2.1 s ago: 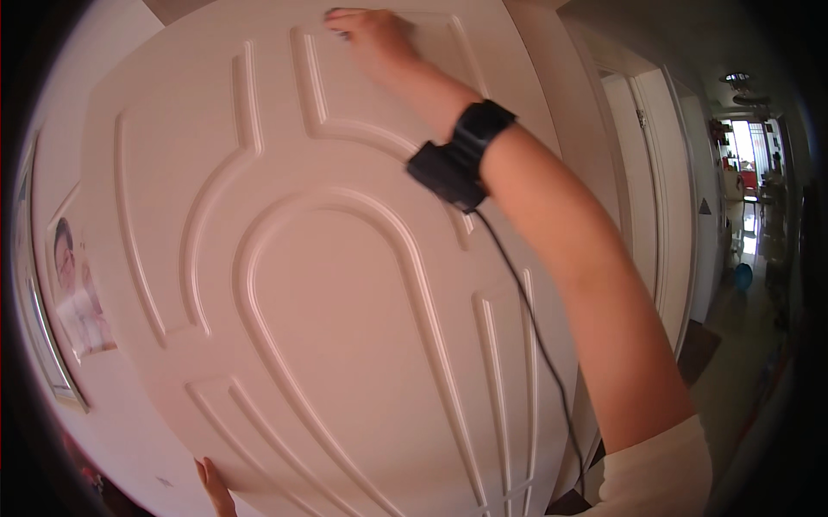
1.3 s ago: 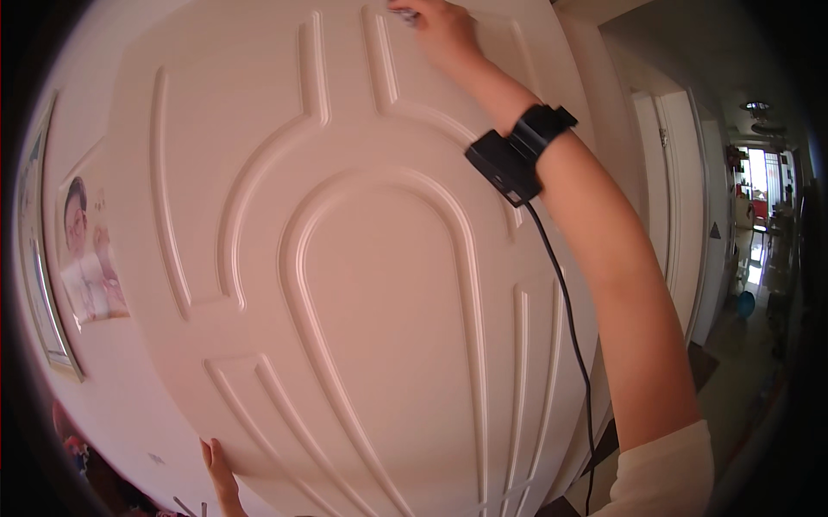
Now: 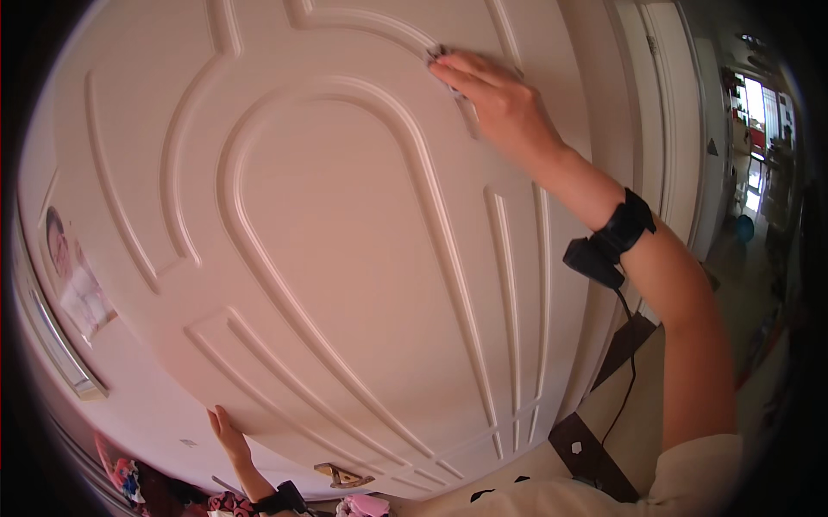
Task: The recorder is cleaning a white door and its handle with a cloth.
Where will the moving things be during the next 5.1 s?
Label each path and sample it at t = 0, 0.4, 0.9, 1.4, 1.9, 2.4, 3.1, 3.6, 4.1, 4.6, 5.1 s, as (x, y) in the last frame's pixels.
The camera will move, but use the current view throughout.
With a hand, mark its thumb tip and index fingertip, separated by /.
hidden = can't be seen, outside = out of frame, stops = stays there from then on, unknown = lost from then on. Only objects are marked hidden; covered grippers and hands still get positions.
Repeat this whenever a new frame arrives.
light gray cleaning cloth: (448, 71) (543, 143) outside outside outside (522, 137) (508, 137) (503, 125) (396, 95) (479, 344) (418, 149)
left hand: (216, 407)/(211, 394) (216, 404)/(213, 391) (225, 404)/(219, 391) (229, 419)/(217, 409) (226, 428)/(209, 417) (212, 411)/(209, 404) (210, 408)/(207, 402) (212, 409)/(209, 399) (211, 415)/(207, 406) (212, 415)/(209, 404) (229, 410)/(221, 396)
right hand: (472, 85)/(442, 67) (548, 128)/(517, 104) outside outside outside (548, 146)/(516, 124) (499, 161)/(476, 134) (505, 103)/(506, 67) (367, 137)/(344, 107) (471, 363)/(457, 343) (447, 179)/(416, 124)

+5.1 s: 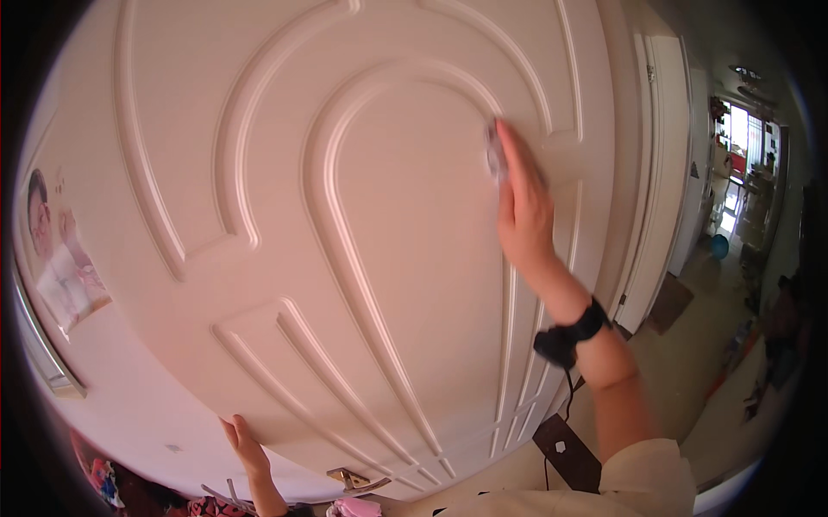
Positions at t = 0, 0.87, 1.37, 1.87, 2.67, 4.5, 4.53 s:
light gray cleaning cloth: (495, 151) (376, 258) (382, 101) (427, 354) (320, 310) (279, 344) (288, 348)
left hand: (232, 416)/(219, 400) (243, 409)/(231, 385) (244, 411)/(234, 388) (241, 409)/(229, 389) (250, 405)/(241, 383) stops
right hand: (513, 182)/(504, 129) (385, 275)/(328, 272) (398, 125)/(364, 95) (408, 372)/(389, 366) (324, 316)/(283, 304) (272, 349)/(232, 335) (287, 365)/(247, 354)

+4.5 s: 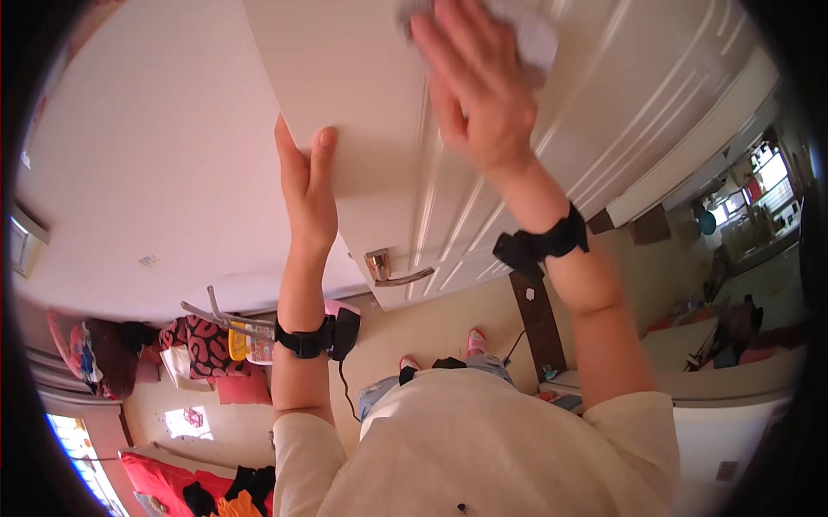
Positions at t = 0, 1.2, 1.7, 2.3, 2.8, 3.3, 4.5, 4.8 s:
light gray cleaning cloth: (498, 36) (445, 254) (425, 268) (417, 269) (414, 266) (437, 263) (453, 211) (445, 219)
right hand: (450, 66)/(421, 23) (441, 267)/(428, 262) (435, 241)/(441, 238) (430, 239)/(433, 240) (427, 238)/(428, 240) (466, 215)/(452, 217) (425, 235)/(420, 201) (424, 228)/(429, 199)

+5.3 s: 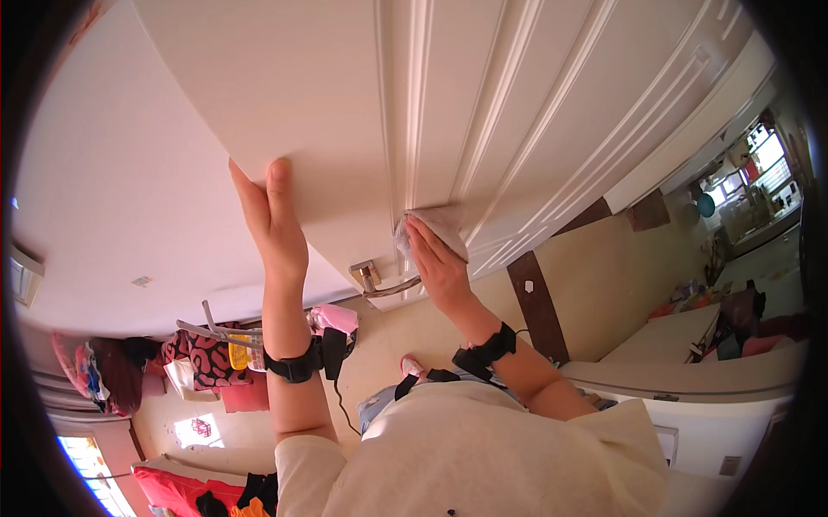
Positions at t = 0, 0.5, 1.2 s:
light gray cleaning cloth: (432, 233) (444, 216) (454, 216)
right hand: (416, 243)/(412, 221) (436, 221)/(434, 195) (443, 224)/(441, 199)

